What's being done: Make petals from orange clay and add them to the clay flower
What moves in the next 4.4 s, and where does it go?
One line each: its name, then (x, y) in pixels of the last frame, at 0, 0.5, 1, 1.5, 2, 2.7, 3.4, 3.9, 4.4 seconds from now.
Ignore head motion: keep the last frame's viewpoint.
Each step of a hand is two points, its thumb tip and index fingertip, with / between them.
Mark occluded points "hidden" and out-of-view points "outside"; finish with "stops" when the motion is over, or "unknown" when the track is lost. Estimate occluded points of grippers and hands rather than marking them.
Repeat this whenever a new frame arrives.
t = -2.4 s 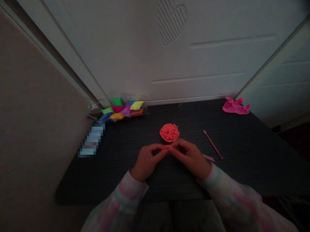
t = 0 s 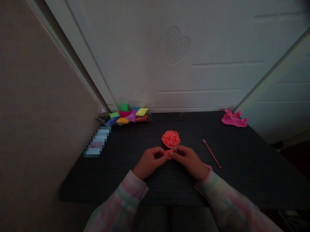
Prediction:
orange clay disc / petal piece: (168, 155) (169, 153) (168, 154) (168, 151) (168, 151) (169, 152) (171, 152) (169, 157) (170, 162)
left hand: (170, 156)/(168, 159) (169, 155)/(168, 157) (170, 155)/(168, 157) (167, 153)/(167, 154) (167, 152)/(165, 151) (169, 154)/(170, 157) (170, 155)/(171, 154) (164, 148)/(165, 150) (188, 193)/(180, 165)
right hand: (169, 153)/(168, 156) (169, 152)/(169, 154) (168, 153)/(169, 155) (170, 151)/(170, 153) (169, 152)/(171, 153) (170, 152)/(169, 152) (170, 151)/(170, 153) (170, 155)/(170, 159) (187, 172)/(180, 168)

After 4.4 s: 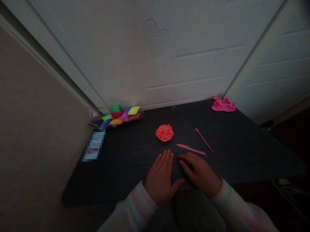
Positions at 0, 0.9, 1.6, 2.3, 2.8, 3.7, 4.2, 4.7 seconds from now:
orange clay disc / petal piece: (165, 154) (167, 161) stops
pink plastic clay knife: (191, 150) (191, 150) (174, 145) (161, 156) (161, 158) (160, 160) stops
left hand: (184, 179)/(175, 156) (165, 165)/(165, 158) (164, 171)/(169, 165) (158, 166)/(164, 158) (163, 170)/(167, 164) stops
right hand: (181, 161)/(175, 158) (172, 163)/(169, 157) (186, 152)/(186, 151) (177, 166)/(173, 164) (178, 169)/(172, 166) (178, 168)/(174, 166) (175, 168)/(172, 168) (178, 170)/(174, 168)

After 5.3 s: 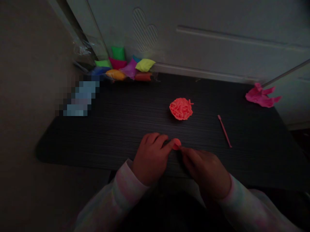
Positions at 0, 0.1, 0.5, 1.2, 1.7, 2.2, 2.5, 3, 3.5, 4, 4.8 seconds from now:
orange clay disc / petal piece: (176, 144) (176, 144) (177, 146) (177, 144) (178, 146) (177, 144) (177, 144) (177, 145) (176, 143) (172, 145) (181, 153)
pink plastic clay knife: (180, 148) (180, 148) (181, 151) (181, 148) (182, 150) (181, 149) (181, 149) (183, 151) (178, 145) (202, 142) (211, 142)
left hand: (168, 149)/(176, 142) (167, 149)/(176, 141) (165, 149)/(172, 141) (168, 151)/(173, 145) (168, 151)/(173, 145) (168, 151)/(173, 145) (168, 151)/(173, 146) (169, 152)/(174, 146) (168, 153)/(175, 147) (169, 146)/(170, 140) (178, 155)/(177, 154)
right hand: (184, 156)/(178, 152) (185, 157)/(179, 152) (185, 157)/(179, 152) (188, 156)/(182, 151) (188, 159)/(181, 152) (188, 159)/(182, 153) (190, 160)/(184, 153) (189, 159)/(183, 152) (185, 154)/(179, 147) (207, 151)/(203, 146) (186, 158)/(184, 154)

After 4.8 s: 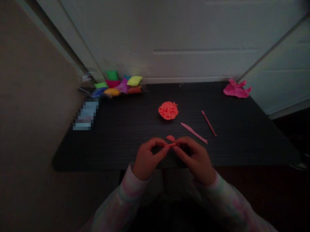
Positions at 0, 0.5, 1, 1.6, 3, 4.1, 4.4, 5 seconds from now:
left hand: (168, 148)/(168, 147) (167, 145)/(167, 144) (168, 151)/(172, 147) (166, 147)/(168, 144) (165, 146)/(162, 137) (169, 150)/(170, 148) (168, 149)/(170, 148) (171, 153)/(172, 146)

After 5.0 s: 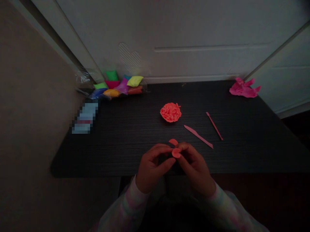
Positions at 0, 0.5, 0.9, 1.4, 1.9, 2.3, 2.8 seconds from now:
left hand: (174, 160)/(176, 153) (168, 151)/(172, 150) (171, 152)/(172, 153) (170, 152)/(170, 153) stops

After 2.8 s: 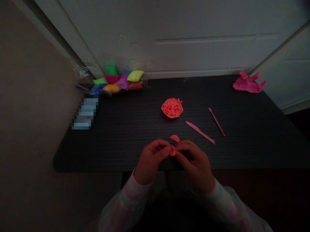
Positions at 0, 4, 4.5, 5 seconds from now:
orange clay disc / petal piece: (173, 151) (165, 107) stops
left hand: (172, 148)/(172, 150) (165, 109)/(163, 109) (165, 109)/(164, 109) (162, 104)/(162, 106)

